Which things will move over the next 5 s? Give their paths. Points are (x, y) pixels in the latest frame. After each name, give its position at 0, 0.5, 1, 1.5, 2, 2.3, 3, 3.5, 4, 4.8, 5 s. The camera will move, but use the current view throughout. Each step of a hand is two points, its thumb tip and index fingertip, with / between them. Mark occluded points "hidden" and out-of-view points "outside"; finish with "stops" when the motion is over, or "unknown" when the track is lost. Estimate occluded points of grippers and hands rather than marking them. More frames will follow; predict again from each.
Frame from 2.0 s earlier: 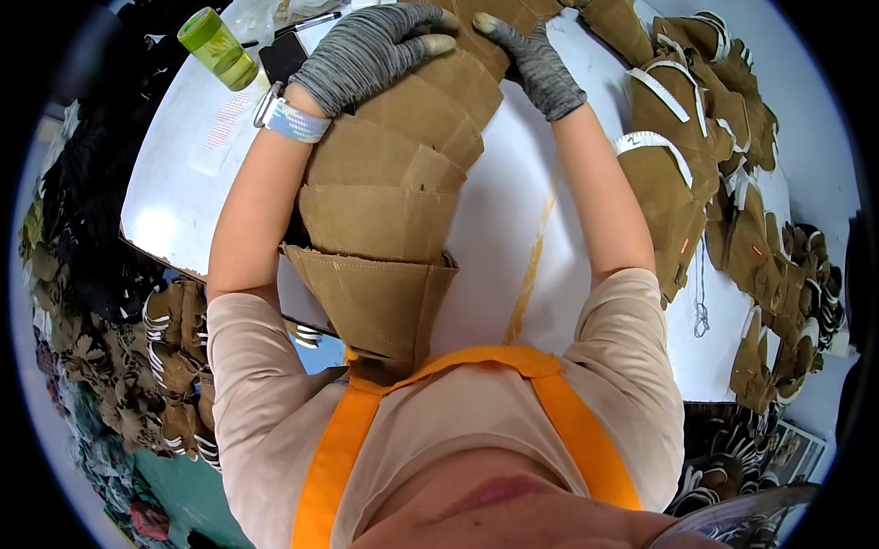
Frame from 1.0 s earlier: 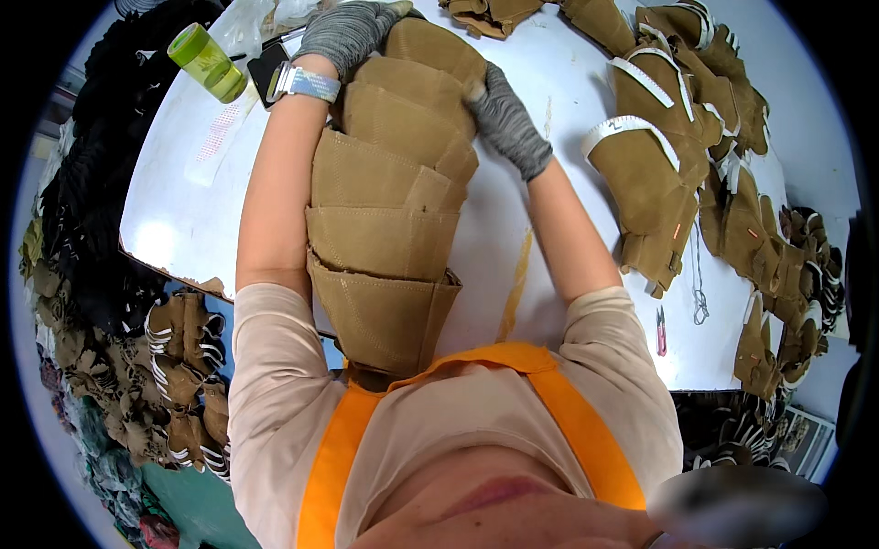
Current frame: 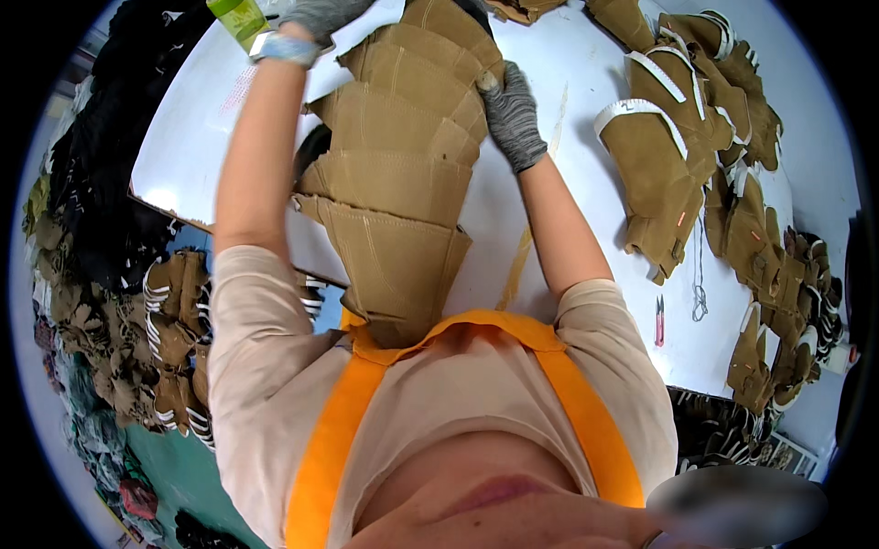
stack of nested brown boot uppers: (401, 165) (387, 174) (400, 159) (409, 152) (363, 162) (358, 152) (365, 161) (370, 142) (352, 133) (336, 114) (336, 114)
brown suede boot upper: (522, 10) (522, 10) (522, 10) (522, 10) (522, 10) (522, 10) (522, 10) (522, 10) (522, 10) outside outside
left hand: outside (330, 317)/(313, 232) (341, 247)/(318, 149) (304, 228)/(295, 149) (293, 166)/(296, 125) (276, 192)/(254, 147) (314, 276)/(261, 156) (298, 235)/(259, 132) (284, 225)/(254, 137) (418, 273)/(419, 229) (437, 271)/(449, 240)
right hand: (458, 76)/(482, 69) (498, 41)/(500, 35) (515, 31)/(510, 23) (529, 60)/(507, 38) (434, 47)/(423, 56) (476, 27)/(465, 22) (444, 59)/(428, 47) (499, 36)/(462, 39) (438, 89)/(418, 67) (510, 6)/outside (511, 6)/outside

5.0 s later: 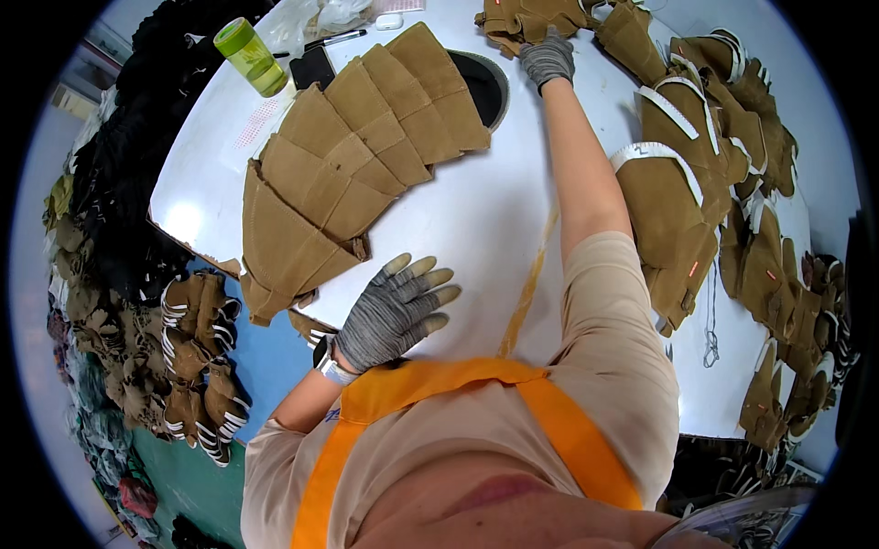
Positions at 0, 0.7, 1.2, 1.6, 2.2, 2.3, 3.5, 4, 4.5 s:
brown suede boot upper: (529, 21) (555, 10) (617, 200) (627, 354) (659, 371) (654, 371) (640, 349) (604, 433) (593, 394)
left hand: (439, 322)/(452, 293) (438, 306)/(445, 287) (486, 220)/(490, 151) (555, 295)/(584, 223) (569, 185)/(602, 186) (568, 179)/(603, 180) (566, 262)/(605, 220) (482, 201)/(538, 186) (519, 170)/(564, 170)
right hand: (526, 44)/(555, 27) (594, 11)/(596, 3) (717, 251)/(727, 193) (682, 319)/(707, 287) (665, 328)/(711, 253) (639, 343)/(697, 260) (705, 335)/(687, 265) (642, 350)/(654, 287) (652, 324)/(648, 281)

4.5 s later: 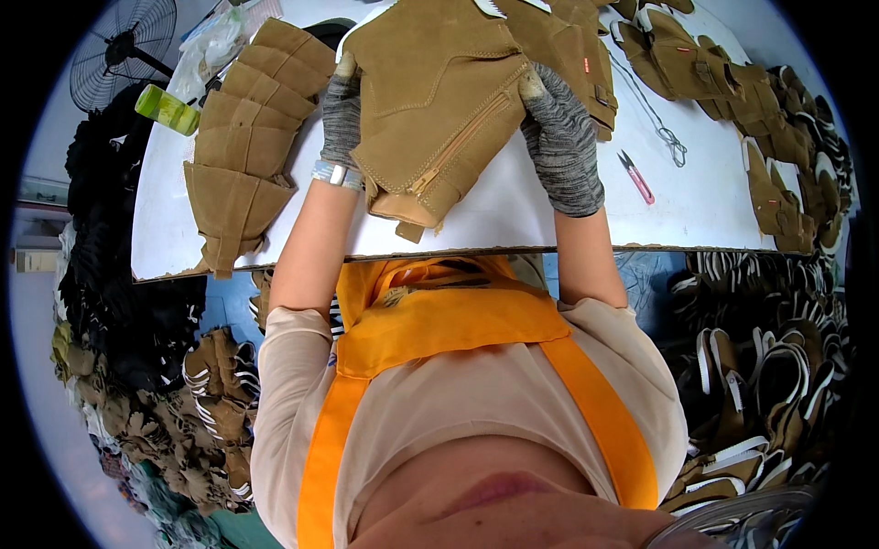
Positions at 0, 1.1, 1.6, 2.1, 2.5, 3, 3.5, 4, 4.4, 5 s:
brown suede boot upper: (433, 107) (415, 123) (396, 110) (381, 101) (400, 103) (432, 98) (445, 120) (428, 98) (392, 84) (436, 117)
left hand: (348, 50)/(396, 40) (356, 164)/(383, 156) (391, 163)/(395, 138) (419, 183)/(404, 142) (349, 157)/(416, 130) (421, 161)/(442, 146) (435, 148)/(449, 118) outside/(418, 18) outside (451, 3)/(424, 19)
right hand: (525, 84)/(512, 69) (454, 72)/(451, 62) (453, 59)/(469, 42) (387, 175)/(402, 144) (405, 170)/(408, 155) (461, 125)/(458, 114) (479, 90)/(483, 68) (438, 142)/(437, 129) (393, 152)/(375, 130) (450, 65)/(461, 46)

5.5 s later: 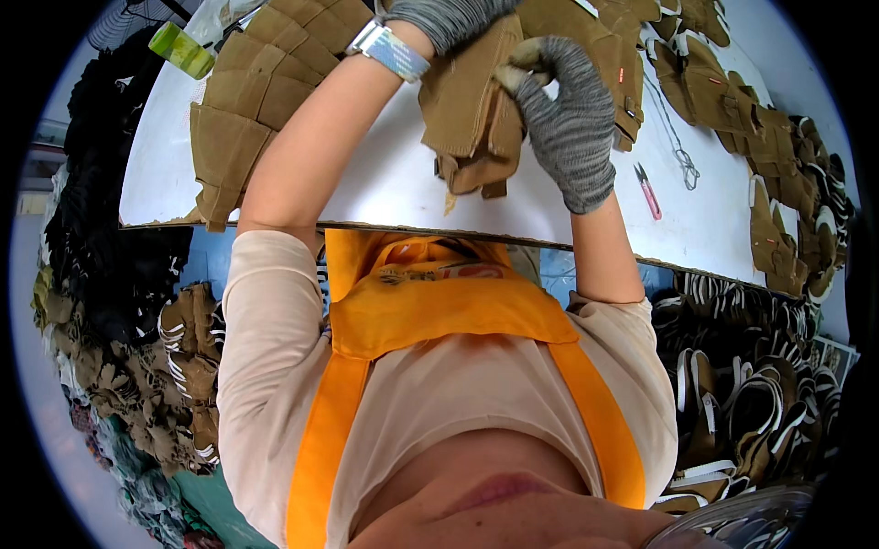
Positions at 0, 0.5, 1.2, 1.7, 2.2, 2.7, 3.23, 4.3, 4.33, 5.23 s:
stack of nested brown boot uppers: (251, 89) (251, 89) (251, 89) (251, 89) (272, 83) (277, 75) (281, 72) (286, 58) (285, 58) (275, 67)
brown suede boot upper: (474, 99) (468, 90) (484, 68) outside outside outside outside outside stops
left hand: outside outside outside outside (280, 54)/(254, 21) (285, 60)/(258, 20) (290, 59)/(264, 17) (291, 49)/(264, 15) (291, 49)/(264, 15) (291, 40)/(265, 14)
right hand: (500, 74)/(515, 59) (479, 137)/(487, 101) (535, 82)/(513, 54) outside outside outside outside outside outside outside

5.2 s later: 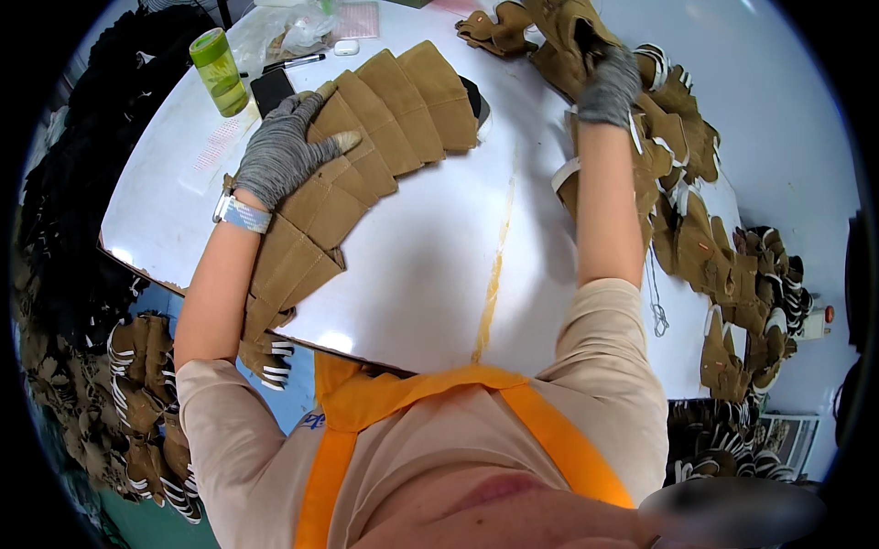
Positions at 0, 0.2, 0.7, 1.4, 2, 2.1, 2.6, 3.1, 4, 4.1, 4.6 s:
brown suede boot upper: (567, 30) (534, 125) (495, 217) stops
brown suede boot upper: (556, 71) (556, 71) (556, 71) (512, 41) (595, 41) (616, 72) (613, 272) (581, 273) (566, 239) (576, 231) (588, 249)
left hand: (353, 140)/(329, 87) (352, 140)/(328, 87) (345, 141)/(327, 88) (346, 154)/(326, 93) (383, 149)/(377, 105) (487, 218)/(487, 175) (554, 290)/(578, 255) (581, 320)/(572, 248) (561, 284)/(543, 226) (563, 276)/(549, 225) (564, 297)/(572, 270)
right hand: (589, 39)/(594, 38) (560, 163)/(573, 130) (535, 4)/(547, 1) (528, 18)/(533, 21) (690, 11)/(679, 10) (720, 50)/(709, 48) (672, 329)/(702, 300) (544, 319)/(565, 285) (587, 305)/(612, 272) (587, 297)/(619, 271) (572, 295)/(568, 292)

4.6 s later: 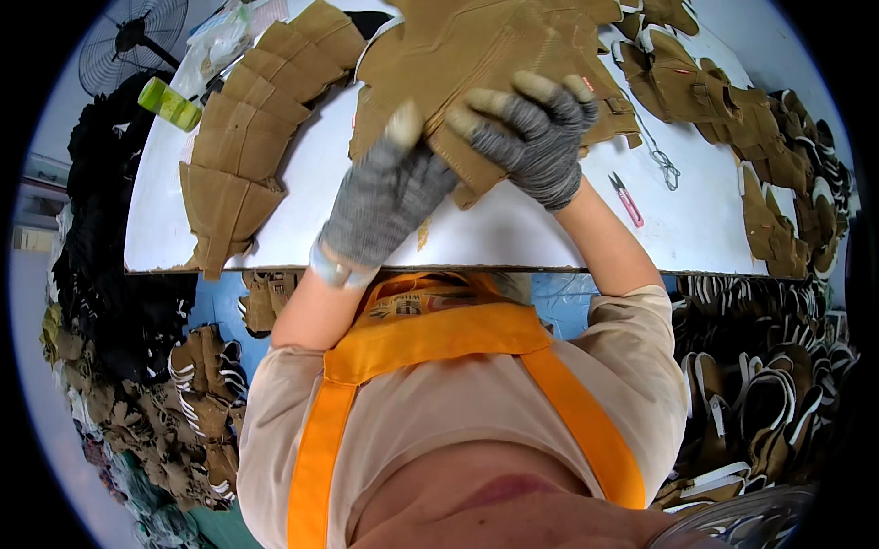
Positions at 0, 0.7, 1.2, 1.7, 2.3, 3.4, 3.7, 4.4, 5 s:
brown suede boot upper: (474, 75) (482, 80) (510, 122) (472, 162) (452, 223) (474, 230) (511, 203) (533, 202) (527, 189)
left hand: (399, 107)/(447, 95) (475, 134)/(498, 102) (550, 78)/outside (504, 60)/(541, 24) (516, 142)/(540, 74) (529, 153)/(565, 82) (527, 115)/(529, 42) (523, 127)/(525, 109) (514, 124)/(513, 109)
right hand: (477, 128)/(454, 119) (461, 161)/(511, 80) (567, 30)/(574, 12) (553, 79)/(546, 52) (516, 145)/(516, 121) (510, 123)/(515, 110) (616, 115)/(597, 57) (560, 225)/(658, 123) (550, 202)/(661, 96)

